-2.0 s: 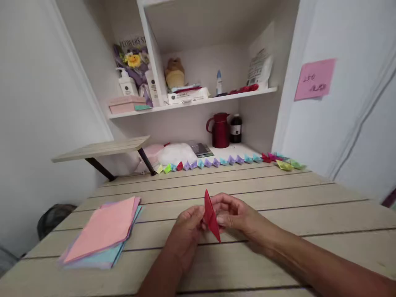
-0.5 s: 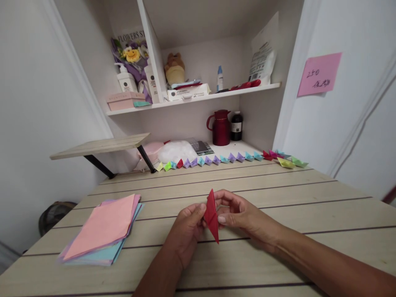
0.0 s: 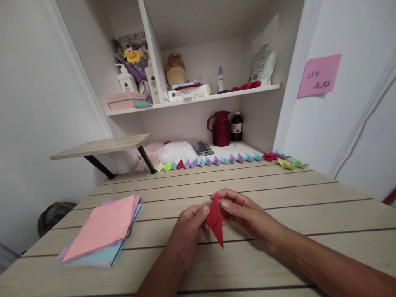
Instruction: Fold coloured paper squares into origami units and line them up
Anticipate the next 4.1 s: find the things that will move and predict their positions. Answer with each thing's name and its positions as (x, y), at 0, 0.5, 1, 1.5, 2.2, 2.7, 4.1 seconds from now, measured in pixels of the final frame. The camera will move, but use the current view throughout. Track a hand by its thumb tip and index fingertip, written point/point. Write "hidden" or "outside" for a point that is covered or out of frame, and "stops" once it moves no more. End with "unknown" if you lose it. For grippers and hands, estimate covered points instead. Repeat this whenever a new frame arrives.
red folded origami paper: (215, 219) (217, 221) (214, 220) (219, 225) (221, 223) (223, 219) (221, 216)
left hand: (209, 205)/(213, 218) (210, 207)/(216, 219) (210, 206)/(217, 216) (214, 210)/(219, 223) (215, 209)/(217, 220) (215, 210)/(216, 222) (221, 217)/(222, 211)
right hand: (222, 204)/(216, 201) (223, 204)/(216, 197) (224, 207)/(217, 202) (224, 206)/(216, 195) (226, 212)/(220, 204) (221, 214)/(217, 200) (216, 212)/(220, 213)

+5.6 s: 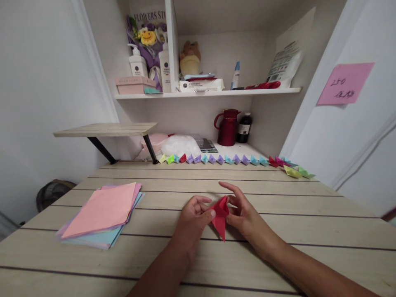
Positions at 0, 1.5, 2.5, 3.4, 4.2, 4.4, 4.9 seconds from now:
red folded origami paper: (220, 216) (222, 216) (221, 219) (223, 233) (218, 232) stops
left hand: (217, 212)/(211, 202) (216, 205)/(224, 213) (212, 215)/(215, 217) (213, 229)/(224, 225) (205, 229)/(213, 220) (202, 227)/(207, 209) (216, 231)/(224, 234)
right hand: (221, 215)/(221, 186) (222, 212)/(226, 213) (226, 217)/(226, 217) (231, 231)/(228, 225) (226, 228)/(226, 222) (226, 228)/(225, 221) (224, 228)/(221, 223)

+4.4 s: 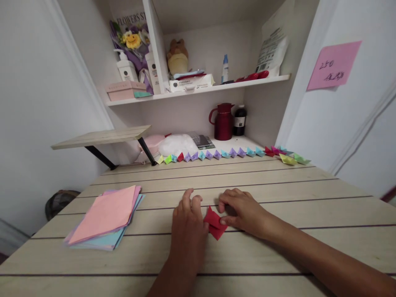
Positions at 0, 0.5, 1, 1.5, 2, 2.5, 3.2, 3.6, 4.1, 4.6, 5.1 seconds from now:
left hand: (200, 221)/(204, 205) (213, 225)/(222, 227) (213, 231)/(221, 229) (213, 228)/(219, 229) (210, 229)/(216, 231) (206, 222)/(210, 224) (208, 220)/(206, 221) (208, 218)/(205, 222) (200, 215)/(206, 205) (207, 218)/(216, 212) (206, 219)/(212, 206)
right hand: (224, 221)/(223, 214) (222, 220)/(219, 216) (222, 222)/(215, 222) (222, 233)/(216, 223) (224, 236)/(225, 228) (219, 223)/(223, 226) (220, 219)/(224, 222) (222, 218)/(216, 217) (220, 214)/(214, 219) (221, 216)/(219, 213) (218, 215)/(217, 216)

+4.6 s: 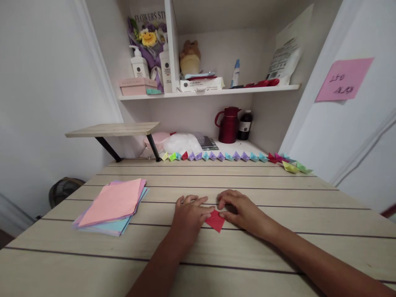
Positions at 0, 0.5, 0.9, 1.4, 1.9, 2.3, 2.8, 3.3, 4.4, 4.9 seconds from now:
red folded origami paper: (215, 220) (214, 219) (213, 220) (215, 219) (217, 222) (220, 221) (228, 201) (229, 202) (215, 223) (213, 219)
left hand: (209, 215)/(218, 211) (208, 216)/(214, 204) (213, 219)/(209, 201) (196, 200)/(202, 197) (212, 210)/(216, 210) (220, 226)/(216, 210) (213, 211)/(212, 203) (221, 205)/(219, 202) (210, 213)/(211, 219) (203, 211)/(208, 211)
right hand: (223, 214)/(221, 211) (220, 213)/(219, 214) (220, 225)/(209, 222) (221, 233)/(210, 217) (221, 229)/(209, 216) (220, 238)/(211, 215) (221, 204)/(220, 206) (224, 203)/(221, 203) (223, 220)/(223, 226) (223, 220)/(223, 227)

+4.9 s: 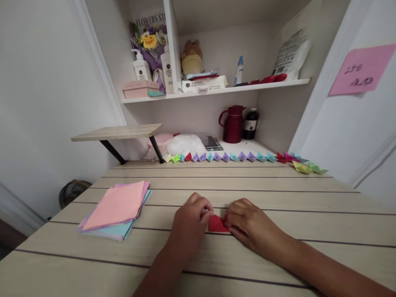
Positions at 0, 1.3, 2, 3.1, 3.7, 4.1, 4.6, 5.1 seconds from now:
left hand: (207, 215)/(212, 216) (209, 226)/(214, 220) (216, 224)/(218, 222) (217, 217)/(216, 219) (218, 216)/(213, 218) (214, 213)/(209, 215) (215, 216)/(212, 211) (212, 218)/(213, 211)
right hand: (229, 225)/(228, 232) (229, 226)/(223, 231) (224, 224)/(222, 227) (228, 214)/(234, 222) (225, 219)/(231, 219) (226, 220)/(221, 221) stops

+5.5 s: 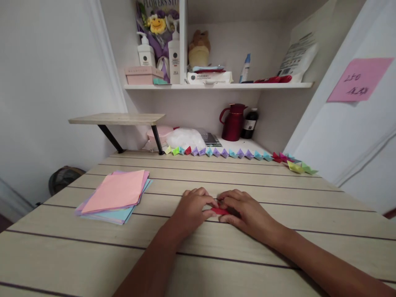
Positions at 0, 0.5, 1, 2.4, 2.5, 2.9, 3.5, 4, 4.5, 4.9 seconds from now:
red folded origami paper: (219, 211) (217, 208) (217, 205) (234, 184) (235, 183) (234, 185) (234, 182) (237, 185) (237, 187) (239, 192)
left hand: (216, 214)/(221, 209) (219, 212)/(219, 209) (216, 207)/(218, 206) (232, 186)/(233, 188) (236, 190)/(233, 185) (232, 186)/(230, 189) (231, 181)/(228, 191) (232, 183)/(227, 195) (233, 186)/(233, 192) (236, 189)/(234, 191)
right hand: (220, 217)/(221, 212) (222, 210)/(216, 211) (219, 209)/(215, 205) (237, 184)/(237, 191) (238, 182)/(238, 190) (237, 183)/(237, 191) (244, 177)/(237, 185) (246, 180)/(238, 191) (240, 183)/(235, 185) (238, 191)/(237, 190)

